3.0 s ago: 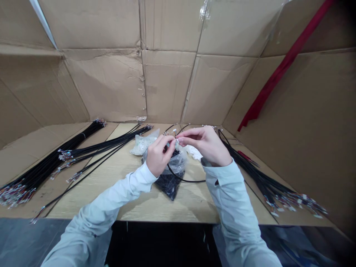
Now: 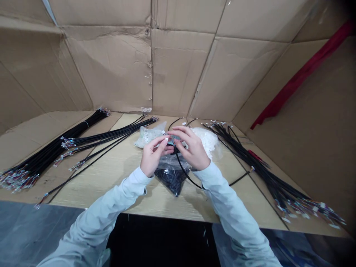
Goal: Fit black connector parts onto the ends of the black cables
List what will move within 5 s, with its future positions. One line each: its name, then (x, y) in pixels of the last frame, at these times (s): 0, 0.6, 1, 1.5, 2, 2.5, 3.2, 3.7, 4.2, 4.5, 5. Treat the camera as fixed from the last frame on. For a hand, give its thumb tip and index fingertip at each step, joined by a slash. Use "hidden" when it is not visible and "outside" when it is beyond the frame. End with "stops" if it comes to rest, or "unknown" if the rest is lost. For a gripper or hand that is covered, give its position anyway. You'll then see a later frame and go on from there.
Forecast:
right hand: (176, 140)/(168, 133) (172, 138)/(172, 137) (174, 138)/(171, 133) (177, 141)/(173, 142) (177, 139)/(169, 135) (176, 141)/(171, 136) (177, 138)/(178, 137) (174, 135)/(169, 136) (174, 141)/(172, 135) (175, 141)/(173, 138) (175, 140)/(169, 136)

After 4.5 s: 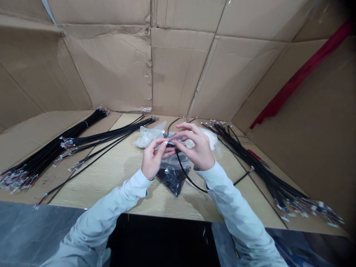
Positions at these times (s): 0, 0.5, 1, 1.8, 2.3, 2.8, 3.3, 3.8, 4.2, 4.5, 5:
black cable with colored wire ends: (193, 184) (193, 184) (193, 184) (193, 184) (223, 191) (188, 181) (187, 183) (215, 191) (216, 191) (216, 192) (188, 184)
right hand: (175, 141)/(173, 138) (176, 140)/(169, 136) (177, 144)/(169, 138) (179, 139)/(177, 137) (175, 143)/(173, 141) (172, 142)/(172, 142) (169, 145)/(169, 146) stops

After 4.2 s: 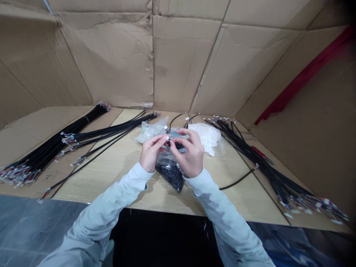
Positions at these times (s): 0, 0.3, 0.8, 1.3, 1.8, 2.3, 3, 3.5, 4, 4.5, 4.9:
black cable with colored wire ends: (221, 188) (221, 189) (191, 180) (192, 181) (226, 190) (227, 189) (230, 190) (191, 179) (195, 185) stops
left hand: (168, 137)/(169, 136) (168, 138)/(169, 136) (168, 139)/(171, 137) (169, 140)/(171, 137) (170, 141)/(170, 137) (171, 143)/(173, 138) (172, 145)/(175, 139) (172, 142)/(173, 141) stops
right hand: (173, 142)/(172, 142) (173, 142)/(171, 142) (171, 141)/(171, 143) (174, 142)/(173, 143) (176, 145)/(174, 142) (180, 145)/(179, 144) (181, 145)/(177, 143) (180, 147)/(179, 142) (177, 143)/(174, 140) (181, 142)/(178, 139) (183, 142)/(180, 132)

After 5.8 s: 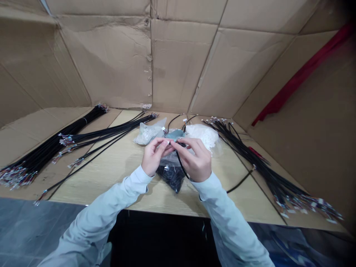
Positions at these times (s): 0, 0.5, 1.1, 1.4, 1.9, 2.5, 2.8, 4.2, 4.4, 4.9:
black cable with colored wire ends: (186, 175) (193, 185) (193, 185) (193, 186) (194, 186) (230, 190) (222, 193) (190, 185) stops
right hand: (181, 149)/(170, 143) (182, 144)/(172, 137) (180, 142)/(172, 141) (173, 149)/(172, 143) (173, 149)/(171, 145) (175, 144)/(172, 139) (173, 145)/(170, 145) (174, 151)/(177, 153) stops

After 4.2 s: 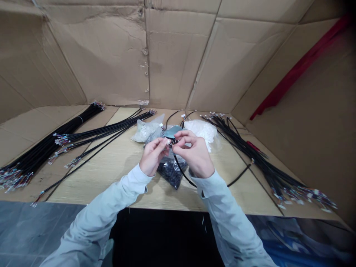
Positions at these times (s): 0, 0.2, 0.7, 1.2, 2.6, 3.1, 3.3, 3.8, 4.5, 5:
black cable with colored wire ends: (189, 182) (189, 182) (189, 182) (189, 181) (185, 176) (186, 176) (185, 175) (189, 180) stops
right hand: (172, 147)/(175, 150) (172, 147)/(175, 150) (172, 147)/(174, 149) (169, 145)/(170, 147) (183, 139)/(177, 135) (182, 142)/(177, 135) (180, 142)/(174, 136) (178, 140)/(170, 137) (172, 143)/(172, 141) (176, 142)/(177, 138)

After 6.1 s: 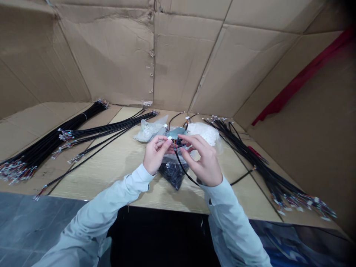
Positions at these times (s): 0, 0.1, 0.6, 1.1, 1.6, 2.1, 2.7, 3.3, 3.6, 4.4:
black cable with colored wire ends: (192, 181) (192, 181) (192, 181) (193, 181) (193, 180) (190, 177) (189, 175) (221, 190) (224, 192) (220, 192)
right hand: (182, 149)/(177, 138) (182, 148)/(176, 138) (184, 149)/(178, 141) (184, 142)/(174, 135) (185, 147)/(183, 148) (181, 150)/(181, 142) (184, 150)/(185, 142) (175, 145)/(173, 141) (178, 141)/(176, 138) (178, 146)/(177, 143)

